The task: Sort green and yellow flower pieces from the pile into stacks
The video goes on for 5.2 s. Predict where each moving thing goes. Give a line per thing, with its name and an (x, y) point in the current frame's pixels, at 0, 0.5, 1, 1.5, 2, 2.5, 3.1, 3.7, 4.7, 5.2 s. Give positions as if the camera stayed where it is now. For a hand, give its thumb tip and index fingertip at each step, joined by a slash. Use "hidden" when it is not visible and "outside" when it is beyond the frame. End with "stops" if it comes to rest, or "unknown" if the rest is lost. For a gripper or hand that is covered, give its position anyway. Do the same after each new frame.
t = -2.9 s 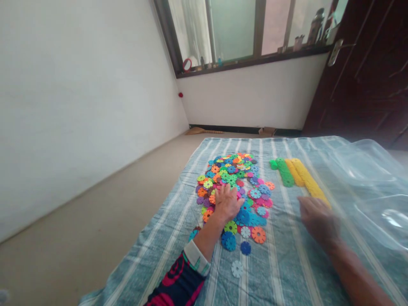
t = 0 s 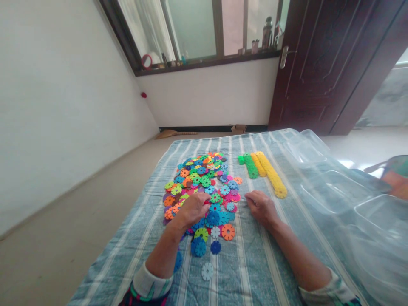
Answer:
small green flower piece: hidden hidden hidden hidden hidden (226, 173) (240, 158) stops
left hand: (206, 207)/(208, 207) (205, 215)/(208, 212) (218, 218)/(218, 204) (222, 206)/(220, 202) (221, 201)/(219, 204) (223, 173)/(224, 176) (238, 162)/(239, 163) (239, 164)/(238, 164) (202, 187)/(203, 188) (201, 187)/(205, 186)

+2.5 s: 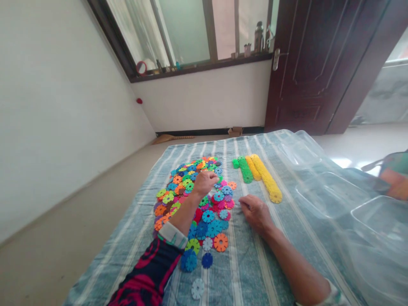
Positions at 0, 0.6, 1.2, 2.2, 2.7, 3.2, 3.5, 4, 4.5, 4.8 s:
small green flower piece: (219, 179) (235, 163) stops
green flower piece: hidden hidden hidden (199, 190) (200, 190) (200, 189) (233, 181) (252, 182) (246, 193) (248, 185)
left hand: (217, 179)/(218, 183) (233, 167)/(234, 167) (234, 169)/(233, 169) (196, 195)/(196, 195) (195, 195)/(199, 193) (200, 188)/(201, 190) (230, 181)/(232, 184) (253, 187)/(246, 183) (243, 193)/(246, 195) (243, 186)/(245, 188)
right hand: (243, 204)/(238, 206) (242, 203)/(237, 206) (242, 204)/(238, 207) (243, 204)/(238, 206) (243, 204)/(238, 206) (243, 203)/(238, 204) (246, 199)/(240, 199) (253, 189)/(253, 185) (247, 195)/(244, 198) (251, 191)/(250, 185)

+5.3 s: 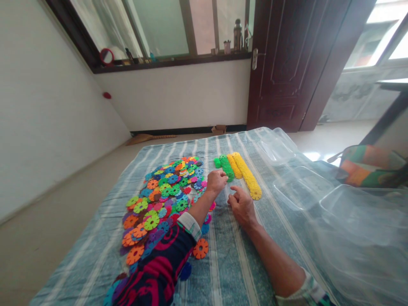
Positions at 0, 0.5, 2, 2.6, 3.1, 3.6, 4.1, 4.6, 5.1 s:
green flower piece: hidden hidden hidden (181, 208) (219, 183) (231, 179) (232, 183) stops
left hand: (227, 179)/(228, 179) (229, 180)/(225, 177) (181, 208)/(182, 205) (183, 212)/(180, 207) (217, 183)/(218, 184) (228, 178)/(230, 178) (220, 181)/(221, 183) (179, 217)/(181, 213) (165, 223)/(167, 220)
right hand: (231, 196)/(228, 189) (229, 197)/(226, 193) (230, 200)/(228, 196) (230, 200)/(228, 196) (232, 196)/(230, 194) (231, 197)/(228, 194) (231, 197)/(228, 195) (231, 200)/(230, 196) (232, 201)/(230, 197)

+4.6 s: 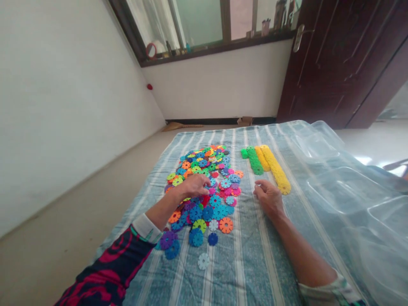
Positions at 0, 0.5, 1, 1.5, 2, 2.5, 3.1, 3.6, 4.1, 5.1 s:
green flower piece: hidden hidden hidden (203, 189) (204, 188) (204, 182) (257, 170) stops
left hand: (207, 193)/(208, 191) (195, 196)/(196, 194) (200, 203)/(204, 202) (200, 193)/(202, 193) (200, 193)/(200, 193) (205, 182)/(203, 181) (255, 169)/(254, 169) (242, 170)/(243, 171) (199, 211)/(200, 214) (196, 207)/(196, 207)

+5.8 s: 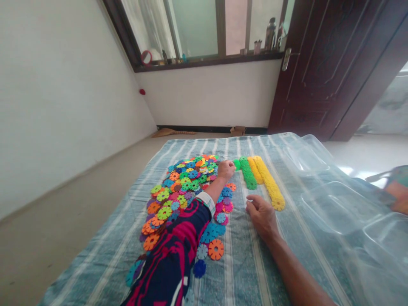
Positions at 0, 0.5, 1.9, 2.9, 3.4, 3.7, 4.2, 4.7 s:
small green flower piece: hidden hidden hidden (213, 186) (236, 166) stops
left hand: (234, 168)/(235, 169) (235, 168)/(236, 167) (209, 207)/(215, 203) (210, 187)/(210, 187) (235, 170)/(236, 170) (235, 169)/(237, 168) (233, 170)/(235, 170) (214, 182)/(216, 183)

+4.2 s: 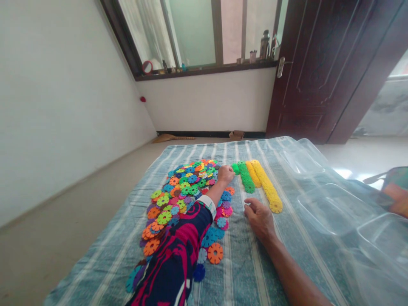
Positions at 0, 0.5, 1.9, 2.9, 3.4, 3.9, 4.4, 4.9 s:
green flower piece: hidden hidden (207, 186) (251, 188) (251, 190) stops
left hand: (232, 174)/(234, 174) (213, 187)/(215, 188) (207, 188)/(205, 189) (246, 188)/(247, 189) (246, 189)/(245, 189) (251, 193)/(247, 189) (234, 188)/(233, 188) (203, 188)/(201, 187)

